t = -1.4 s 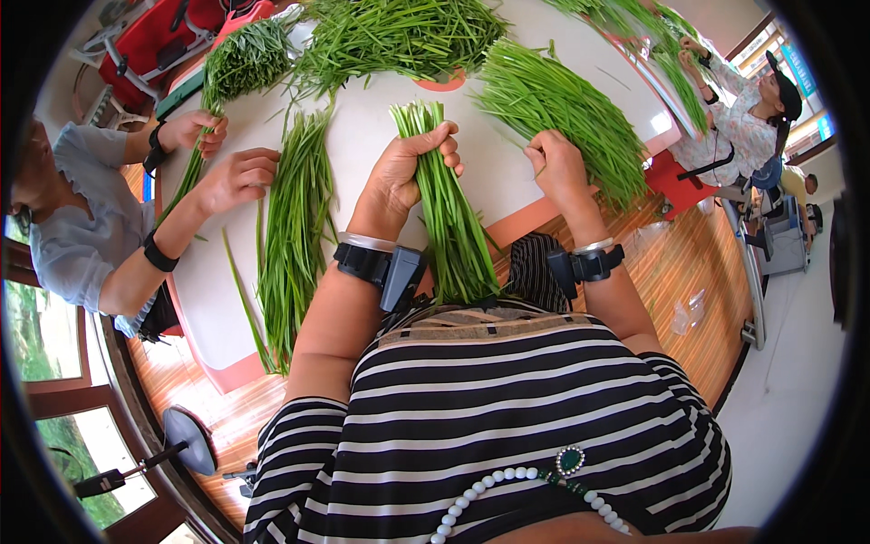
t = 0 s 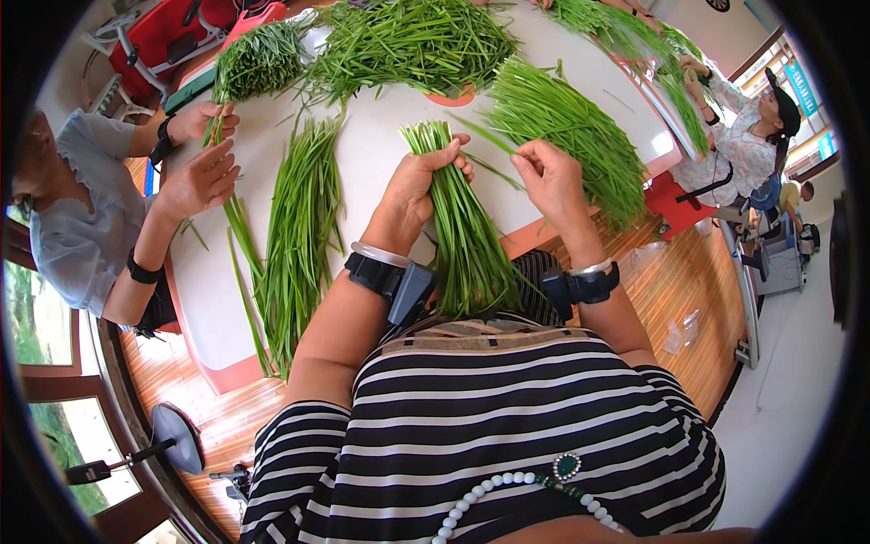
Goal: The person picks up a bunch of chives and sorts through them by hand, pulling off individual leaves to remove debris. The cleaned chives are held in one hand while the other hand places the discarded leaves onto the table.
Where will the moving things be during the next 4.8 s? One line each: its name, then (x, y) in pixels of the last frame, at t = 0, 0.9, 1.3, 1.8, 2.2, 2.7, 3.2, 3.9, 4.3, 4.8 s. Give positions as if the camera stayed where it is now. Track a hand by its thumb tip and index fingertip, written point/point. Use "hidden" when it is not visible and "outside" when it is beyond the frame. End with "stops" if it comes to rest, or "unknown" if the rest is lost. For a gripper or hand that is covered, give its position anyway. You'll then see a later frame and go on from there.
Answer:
single chive leaf: hidden (488, 144) (481, 179) hidden hidden hidden hidden hidden hidden hidden
single chive leaf: hidden hidden hidden hidden (484, 156) (499, 169) hidden hidden hidden hidden
single chive leaf: hidden hidden hidden hidden hidden hidden hidden hidden (511, 144) (483, 131)
left hand: (454, 137)/(464, 138) (439, 125)/(450, 132) (448, 135)/(457, 138) (454, 135)/(462, 134) (455, 138)/(463, 138) (420, 117)/(432, 120) (451, 132)/(460, 133) (456, 137)/(462, 140) (440, 126)/(446, 132) (455, 136)/(460, 134)
right hand: (517, 153)/(522, 151) (503, 151)/(509, 150) (484, 171)/(486, 170) (526, 132)/(529, 131) (483, 155)/(485, 148) (528, 165)/(528, 158) (531, 134)/(535, 129) (487, 167)/(490, 156) (535, 146)/(534, 143) (499, 136)/(503, 132)

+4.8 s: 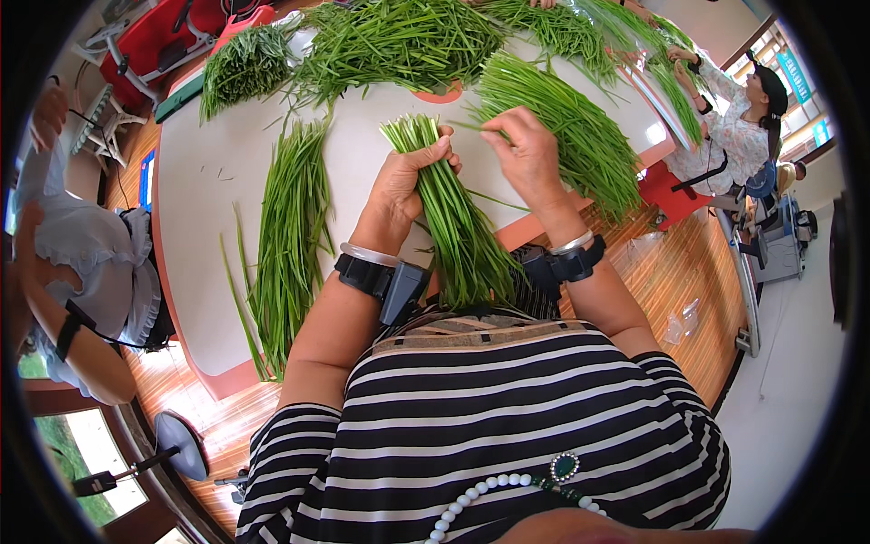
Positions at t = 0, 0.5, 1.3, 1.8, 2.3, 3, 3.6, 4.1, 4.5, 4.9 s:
single chive leaf: (472, 126) (468, 155) hidden hidden hidden hidden hidden hidden hidden hidden
single chive leaf: hidden hidden hidden hidden hidden (500, 151) (466, 154) hidden hidden hidden
left hand: (443, 132)/(449, 130) (445, 134)/(452, 132) (442, 132)/(448, 135) (444, 133)/(451, 133) (447, 136)/(453, 136) (420, 124)/(429, 125) (445, 134)/(450, 137) (437, 133)/(444, 138) (450, 137)/(453, 133) (451, 138)/(455, 140)
right hand: (488, 130)/(492, 126) (472, 161)/(475, 150) (543, 146)/(545, 146) (522, 141)/(527, 140) (473, 172)/(479, 167) (530, 144)/(524, 138) (472, 154)/(475, 145) (542, 145)/(536, 140) (503, 130)/(506, 126) (466, 150)/(465, 146)

